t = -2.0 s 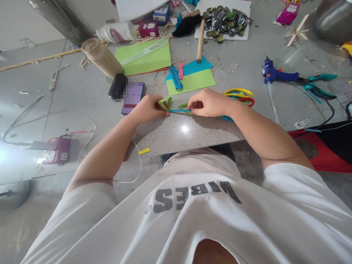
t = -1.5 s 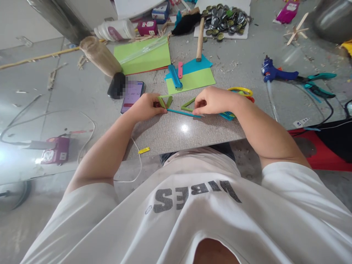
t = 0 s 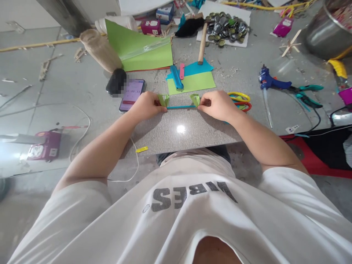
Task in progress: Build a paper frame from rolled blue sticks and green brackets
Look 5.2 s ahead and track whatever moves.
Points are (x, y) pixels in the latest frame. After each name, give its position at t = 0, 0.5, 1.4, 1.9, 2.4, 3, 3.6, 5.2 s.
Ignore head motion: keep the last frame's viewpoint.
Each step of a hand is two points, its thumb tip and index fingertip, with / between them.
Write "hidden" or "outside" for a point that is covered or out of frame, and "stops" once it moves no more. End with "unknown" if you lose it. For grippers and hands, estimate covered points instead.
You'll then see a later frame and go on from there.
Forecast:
right hand: (197, 108)/(198, 109) (197, 107)/(198, 111) (215, 92)/(213, 98) (243, 107)/(241, 110) (240, 122)/(243, 122) (227, 112)/(227, 118) (243, 112)/(241, 114) unknown

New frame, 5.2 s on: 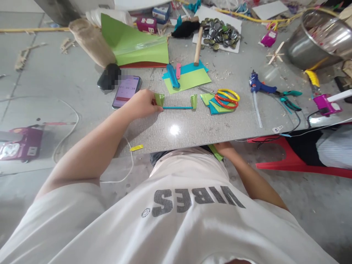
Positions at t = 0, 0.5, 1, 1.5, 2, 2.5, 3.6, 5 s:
folded blue paper piece: hidden (215, 152) (221, 72) (171, 89) (176, 78) (174, 80) hidden hidden
folded green paper piece: hidden (234, 165) (238, 100) (201, 105) (212, 85) (210, 87) hidden (223, 106)

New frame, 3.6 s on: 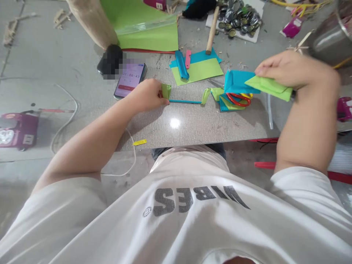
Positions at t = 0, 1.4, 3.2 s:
scissors with red and yellow handles: (238, 98) (238, 98) (342, 34)
folded green paper piece: hidden (233, 103) (257, 58)

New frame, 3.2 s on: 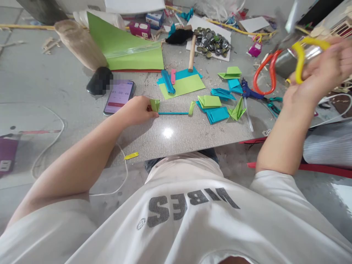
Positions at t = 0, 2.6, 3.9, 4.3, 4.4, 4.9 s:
blue paper stick with green triangular brackets: (173, 114) (170, 114) (184, 102) stops
scissors with red and yellow handles: (285, 57) (223, 99) stops
folded blue paper piece: (235, 86) (235, 86) (236, 88) (239, 95) (241, 114) (221, 135)
folded green paper piece: (231, 73) (248, 5) hidden hidden hidden (191, 59)
left hand: (152, 114)/(148, 114) (154, 118)/(146, 116) (227, 93)/(235, 83) (229, 100)/(232, 102) (233, 116)/(233, 121) (215, 137)/(218, 144)
right hand: (321, 46)/(273, 58) outside/(264, 7) unknown

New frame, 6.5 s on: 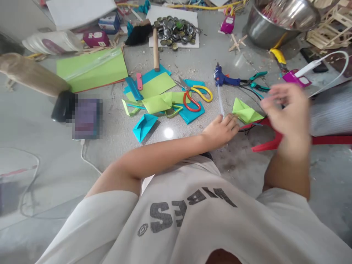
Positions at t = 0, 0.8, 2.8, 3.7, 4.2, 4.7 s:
folded blue paper piece: (145, 128) (145, 123) hidden (133, 120) hidden hidden
folded green paper piece: (158, 103) (158, 103) (142, 111) (135, 121) hidden hidden
folded green paper piece: (246, 112) (216, 114) hidden (134, 121) (114, 111) (122, 106)
folded green paper piece: (179, 98) (179, 98) (179, 98) (179, 98) (174, 96) (164, 78)
left hand: (226, 135)/(235, 127) (145, 128)/(147, 130) unknown
right hand: (246, 106)/(253, 96) (203, 123)/(217, 119) (146, 119)/(144, 117) (168, 100)/(161, 89) (176, 101)/(174, 97) (158, 80)/(158, 73)

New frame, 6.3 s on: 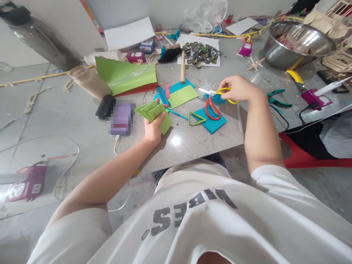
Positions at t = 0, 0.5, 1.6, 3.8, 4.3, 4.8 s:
scissors with red and yellow handles: (217, 98) (197, 90) (194, 92) stops
folded green paper piece: (149, 111) (151, 111) (150, 113) hidden (146, 118) (149, 117)
folded green paper piece: (158, 115) (160, 116) (158, 116) hidden (151, 118) (153, 116)
folded blue paper piece: (211, 120) (211, 120) (170, 111) hidden (154, 118) (156, 118)
folded blue paper piece: hidden (215, 120) (215, 120) (220, 126) (172, 117) (168, 120)
folded blue paper piece: (215, 98) (215, 98) (215, 98) (227, 121) (174, 112) (170, 113)
right hand: (219, 99)/(218, 93) (205, 87)/(203, 85) (167, 122)/(177, 119) (210, 131)/(205, 127) (171, 120)/(168, 118) (170, 119)/(164, 116)

